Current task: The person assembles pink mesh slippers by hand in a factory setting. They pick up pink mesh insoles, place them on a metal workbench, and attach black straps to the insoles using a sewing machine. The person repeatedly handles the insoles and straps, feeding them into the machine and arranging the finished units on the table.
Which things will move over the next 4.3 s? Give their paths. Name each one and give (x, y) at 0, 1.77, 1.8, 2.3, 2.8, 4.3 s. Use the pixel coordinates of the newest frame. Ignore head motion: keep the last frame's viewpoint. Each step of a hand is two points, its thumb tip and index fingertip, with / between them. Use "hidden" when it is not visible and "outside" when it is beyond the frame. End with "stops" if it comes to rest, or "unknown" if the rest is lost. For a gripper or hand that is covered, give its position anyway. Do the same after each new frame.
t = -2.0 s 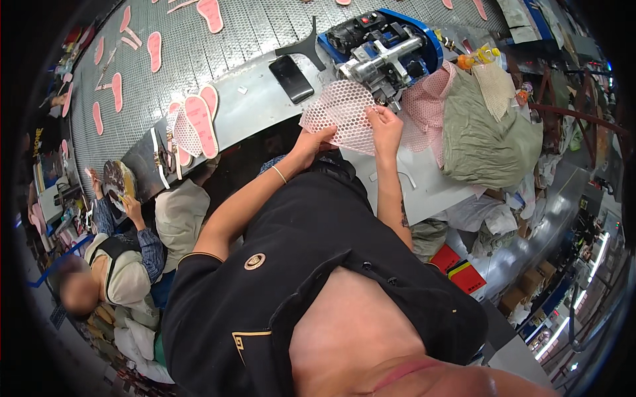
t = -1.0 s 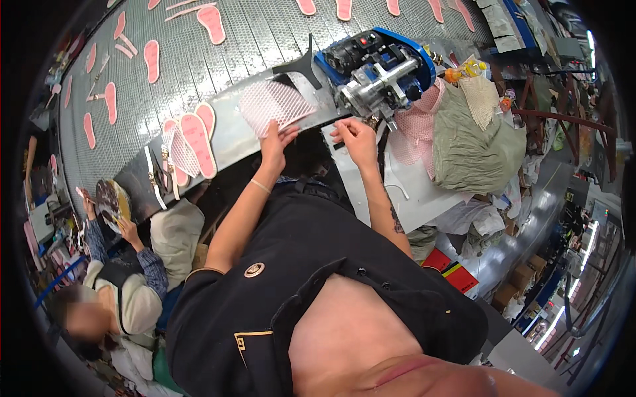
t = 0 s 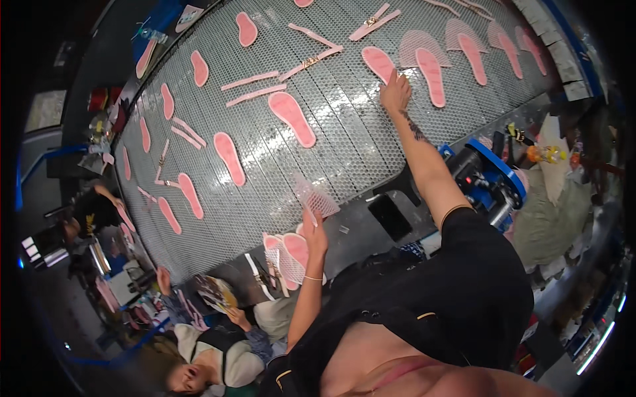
pink mesh slipper upper: (316, 197) (379, 84) (379, 84) (379, 84) (379, 84) hidden
pink mesh slipper upper: hidden (484, 241) (484, 241) (489, 254) (465, 287) (428, 242)
pink insole: (380, 66) (413, 138) stops
left hand: (316, 210)/(312, 200) (369, 250)/(368, 252) (371, 252)/(370, 253) (426, 276)/(428, 271) (456, 276)/(456, 270) (429, 249)/(435, 254)
right hand: (383, 86)/(394, 72) (477, 249)/(484, 247) (481, 245)/(488, 245) (493, 253)/(494, 254) (472, 298)/(475, 284) (462, 246)/(463, 240)

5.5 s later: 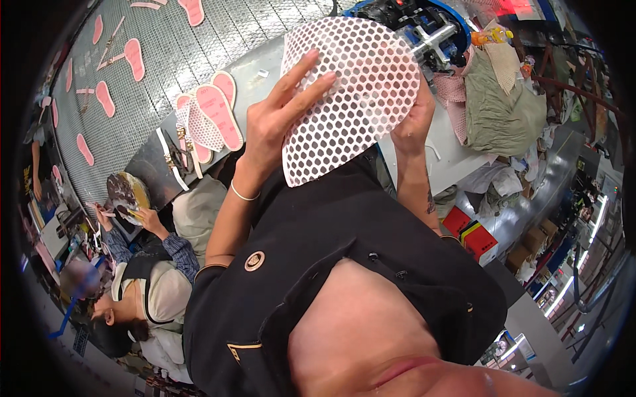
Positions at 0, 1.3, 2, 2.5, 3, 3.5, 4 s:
pink mesh slipper upper: (346, 94) (390, 109) (399, 93) (371, 78) (383, 95) (367, 72) (305, 72)
left hand: (314, 103)/(333, 77) (378, 87)/(378, 101) (382, 62)/(384, 75) (347, 72)/(349, 83) (368, 100)/(366, 103) (364, 85)/(373, 89) (305, 79)/(315, 76)
right hand: (380, 90)/(390, 56) (393, 133)/(396, 127) (406, 101)/(405, 97) (386, 91)/(385, 86) (402, 95)/(402, 90) (406, 78)/(408, 73) (392, 82)/(387, 79)

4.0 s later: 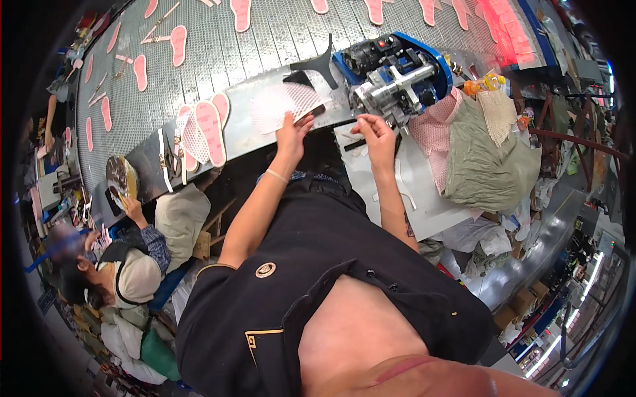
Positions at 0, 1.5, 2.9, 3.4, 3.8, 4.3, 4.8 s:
pink mesh slipper upper: (286, 105) outside outside stops
pink mesh slipper upper: hidden hidden (435, 161) (423, 167) (433, 167) (430, 164) (362, 173)
pink insole: (319, 4) outside (344, 12) stops
left hand: (288, 112)/(298, 111) (310, 8)/outside (280, 120)/(282, 130) (332, 155)/(334, 154) (364, 165)/(367, 162) (390, 156)/(401, 151) (364, 145)/(368, 143)
right hand: (361, 121)/(358, 118) (329, 11)/(354, 9) (427, 169)/(437, 169) (418, 177)/(423, 174) (428, 181)/(434, 177) (410, 184)/(420, 167) (374, 183)/(382, 167)

